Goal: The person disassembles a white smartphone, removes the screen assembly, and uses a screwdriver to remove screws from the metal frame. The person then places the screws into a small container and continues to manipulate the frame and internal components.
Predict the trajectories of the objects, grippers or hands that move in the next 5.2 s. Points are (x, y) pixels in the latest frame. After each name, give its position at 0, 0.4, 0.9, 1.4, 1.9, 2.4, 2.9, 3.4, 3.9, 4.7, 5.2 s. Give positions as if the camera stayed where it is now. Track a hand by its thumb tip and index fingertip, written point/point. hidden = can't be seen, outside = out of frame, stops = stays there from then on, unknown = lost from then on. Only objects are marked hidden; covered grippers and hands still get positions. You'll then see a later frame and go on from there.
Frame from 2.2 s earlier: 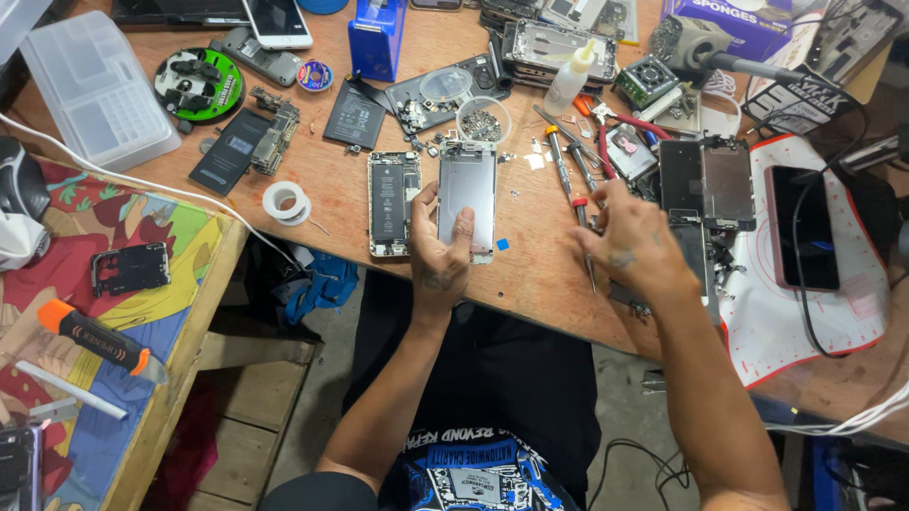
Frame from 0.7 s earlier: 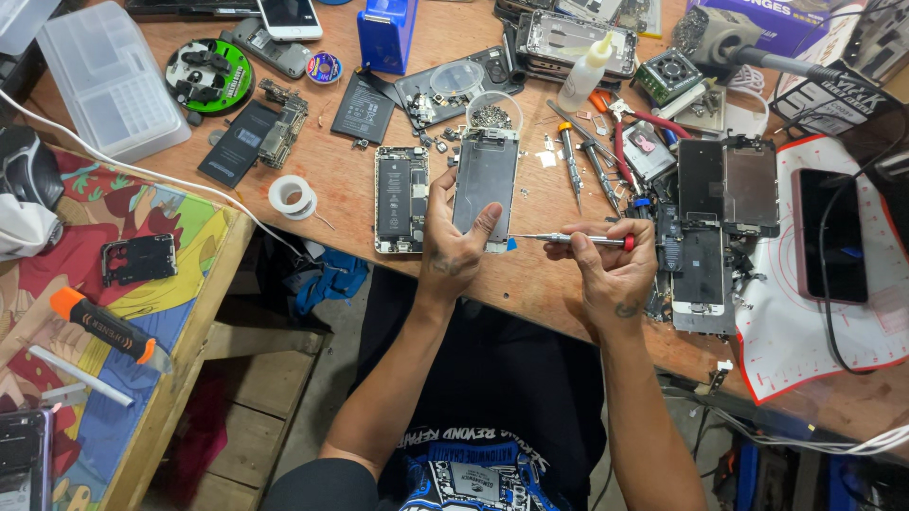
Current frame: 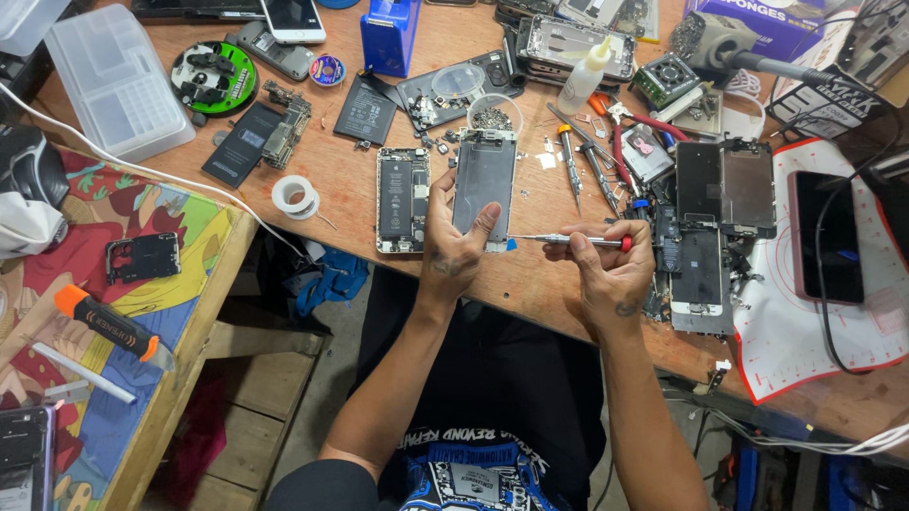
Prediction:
white phone screen assembly with metal back plate: (484, 190) (485, 189) (479, 187) (480, 188) (483, 189) (482, 189) (480, 188) (482, 186) (482, 187) (506, 203) (506, 203)
silver screwdriver with red cap: (575, 240) (573, 239) (572, 244) (573, 247) (572, 245) (573, 245) (572, 242) (572, 241) (579, 239) (585, 233) (593, 226)
left hand: (501, 204)/(469, 172) (501, 205)/(469, 172) (498, 203)/(466, 169) (502, 206)/(466, 170) (501, 207)/(468, 173) (499, 206)/(465, 170) (499, 204)/(466, 169) (501, 203)/(467, 165) (500, 205)/(468, 169) (523, 229)/(529, 215) (507, 212)/(512, 219)
right hand: (580, 235)/(606, 231) (578, 237)/(603, 230) (569, 243)/(584, 243) (567, 244)/(587, 237) (568, 240)/(589, 228) (567, 240)/(591, 229) (565, 249)/(594, 223) (572, 242)/(594, 218) (575, 245)/(605, 215) (585, 237)/(612, 213) (577, 219)/(584, 190)

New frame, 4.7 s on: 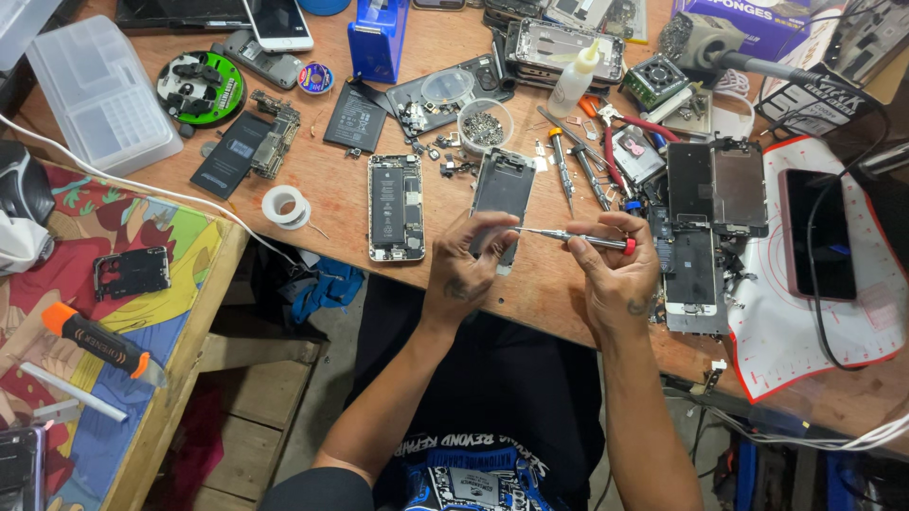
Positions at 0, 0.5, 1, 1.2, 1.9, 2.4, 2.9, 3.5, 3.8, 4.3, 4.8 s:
white phone screen assembly with metal back plate: (500, 207) (500, 207) (525, 204) (529, 205) (538, 200) (469, 188) (446, 186) (445, 185) (446, 185) (480, 214) (504, 236)
silver screwdriver with red cap: (577, 237) (584, 230) (563, 240) (570, 240) (575, 239) (607, 216) (502, 131) (498, 129) (500, 129) (516, 124) (538, 124)
left hand: (516, 235)/(521, 220) (499, 218)/(504, 224) (488, 192)/(494, 197) (478, 143)/(480, 137) (518, 179)/(514, 174) (464, 195)/(465, 191) (439, 193)/(443, 196) (438, 193)/(443, 193) (439, 194)/(443, 196) (473, 220)/(469, 189) (503, 235)/(486, 205)
right hand: (576, 241)/(603, 216) (568, 223)/(575, 194) (534, 210)/(533, 226) (541, 208)/(538, 212) (550, 205)/(550, 225) (611, 181)/(590, 194) (492, 132)/(484, 119) (490, 131)/(495, 126) (494, 139)/(495, 128) (501, 120)/(509, 120) (506, 115)/(504, 113)

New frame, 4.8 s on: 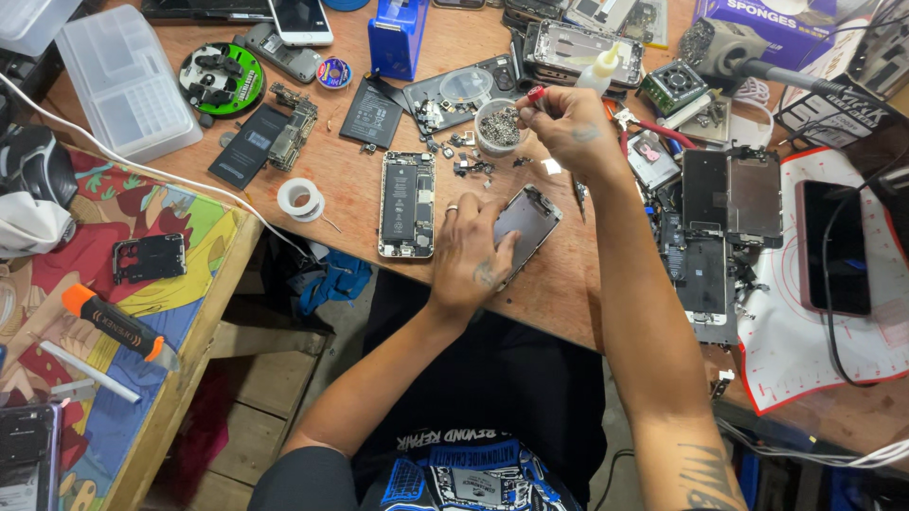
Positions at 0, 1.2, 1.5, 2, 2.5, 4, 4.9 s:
silver screwdriver with red cap: (552, 124) (575, 121) (569, 128) (560, 132) (563, 135) (566, 130) (646, 253)
left hand: (514, 236)/(497, 205) (510, 104)/(516, 98) (530, 128)/(525, 87) (526, 115)/(529, 106) (526, 122)/(515, 111) (512, 114)/(515, 109) (551, 268)/(524, 201)
right hand: (520, 114)/(519, 112) (540, 110)/(552, 102) (539, 112)/(536, 110) (535, 117)/(532, 109) (546, 114)/(543, 105) (533, 115)/(532, 104) (633, 243)/(633, 233)

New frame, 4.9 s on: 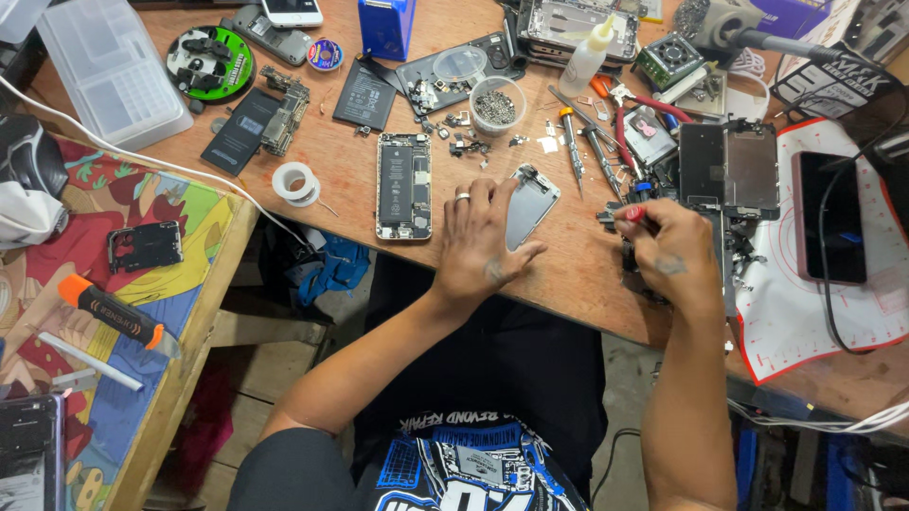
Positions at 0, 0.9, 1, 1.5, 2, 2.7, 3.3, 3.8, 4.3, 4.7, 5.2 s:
white phone screen assembly with metal back plate: (517, 216) (502, 192) (500, 193) (498, 194) (499, 193) (498, 193) (498, 191) (496, 190) (493, 189) (479, 183) (486, 97)
silver screwdriver with red cap: (636, 230) (624, 208) (619, 210) (598, 207) (596, 205) (597, 197) (598, 196) (597, 192) (596, 190) (612, 172) (558, 93)
left hand: (541, 247)/(512, 180) (524, 206)/(485, 153) (522, 209)/(483, 156) (523, 212)/(479, 151) (530, 213)/(477, 151) (534, 214)/(473, 153) (538, 216)/(473, 151) (537, 213)/(470, 152) (532, 208)/(467, 151) (495, 193)/(460, 150) (481, 92)/(484, 68)
right hand: (623, 220)/(623, 211) (613, 204)/(643, 196) (610, 208)/(664, 188) (584, 207)/(637, 179) (579, 204)/(635, 180) (581, 190)/(635, 167) (581, 199)/(648, 163) (575, 190)/(647, 156) (572, 194)/(658, 149) (586, 175)/(675, 134) (539, 98)/(603, 41)

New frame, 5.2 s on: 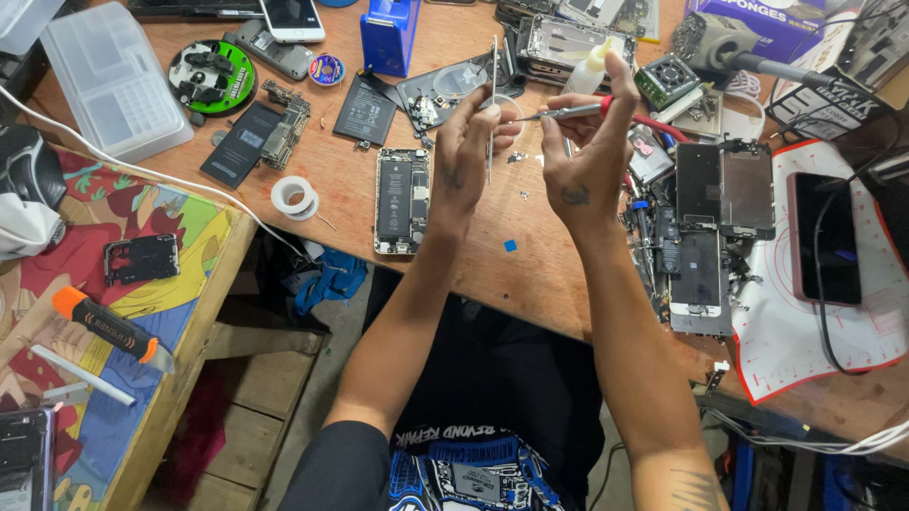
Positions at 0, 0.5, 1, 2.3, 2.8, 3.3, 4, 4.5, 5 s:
white phone screen assembly with metal back plate: (493, 111) (499, 101) (485, 155) (485, 156) (480, 155) stops
silver screwdriver with red cap: (565, 112) (592, 108) (613, 177) (579, 181) (572, 177) (574, 175) (574, 176) (579, 169) (596, 163)
left hand: (488, 109)/(492, 83) (503, 97)/(495, 70) (484, 155)/(470, 121) (508, 166)/(457, 118) (503, 163)/(451, 119) (507, 164)/(452, 118) (504, 163)/(450, 120) (498, 164)/(446, 114) (493, 163)/(442, 113)
right hand: (546, 116)/(612, 63) (568, 109)/(646, 62) (587, 175)/(682, 134) (559, 174)/(610, 158) (556, 172)/(605, 155) (556, 178)/(607, 150) (548, 180)/(617, 134) (555, 171)/(633, 124) (572, 158)/(605, 119)

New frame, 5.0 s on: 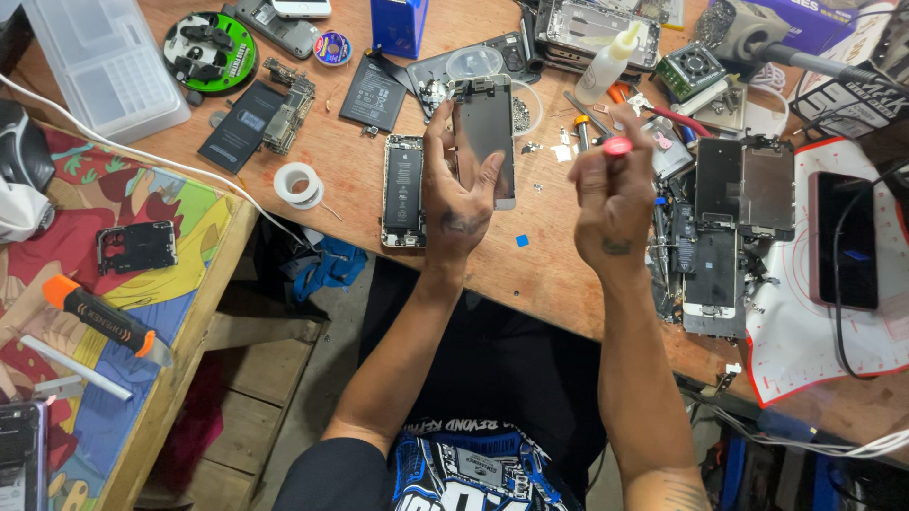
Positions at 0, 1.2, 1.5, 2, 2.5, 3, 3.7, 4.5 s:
white phone screen assembly with metal back plate: (486, 142) (489, 147) (471, 139) (464, 138) (477, 150) (527, 217) (495, 189) (491, 190)
silver screwdriver with red cap: (608, 159) (557, 173) (556, 118) (571, 133) (574, 161) (604, 155) (608, 136) (599, 135)
left hand: (502, 157)/(450, 102) (504, 162)/(454, 105) (488, 151)/(435, 105) (482, 151)/(426, 109) (434, 158)/(388, 112) (536, 210)/(538, 204) (505, 160)/(506, 157) (504, 162)/(504, 164)
right hand: (583, 153)/(620, 113) (536, 170)/(545, 169) (538, 113)/(551, 118) (537, 111)/(547, 115) (541, 163)/(546, 162) (575, 135)/(569, 148) (598, 126)/(637, 112) (592, 124)/(626, 120)

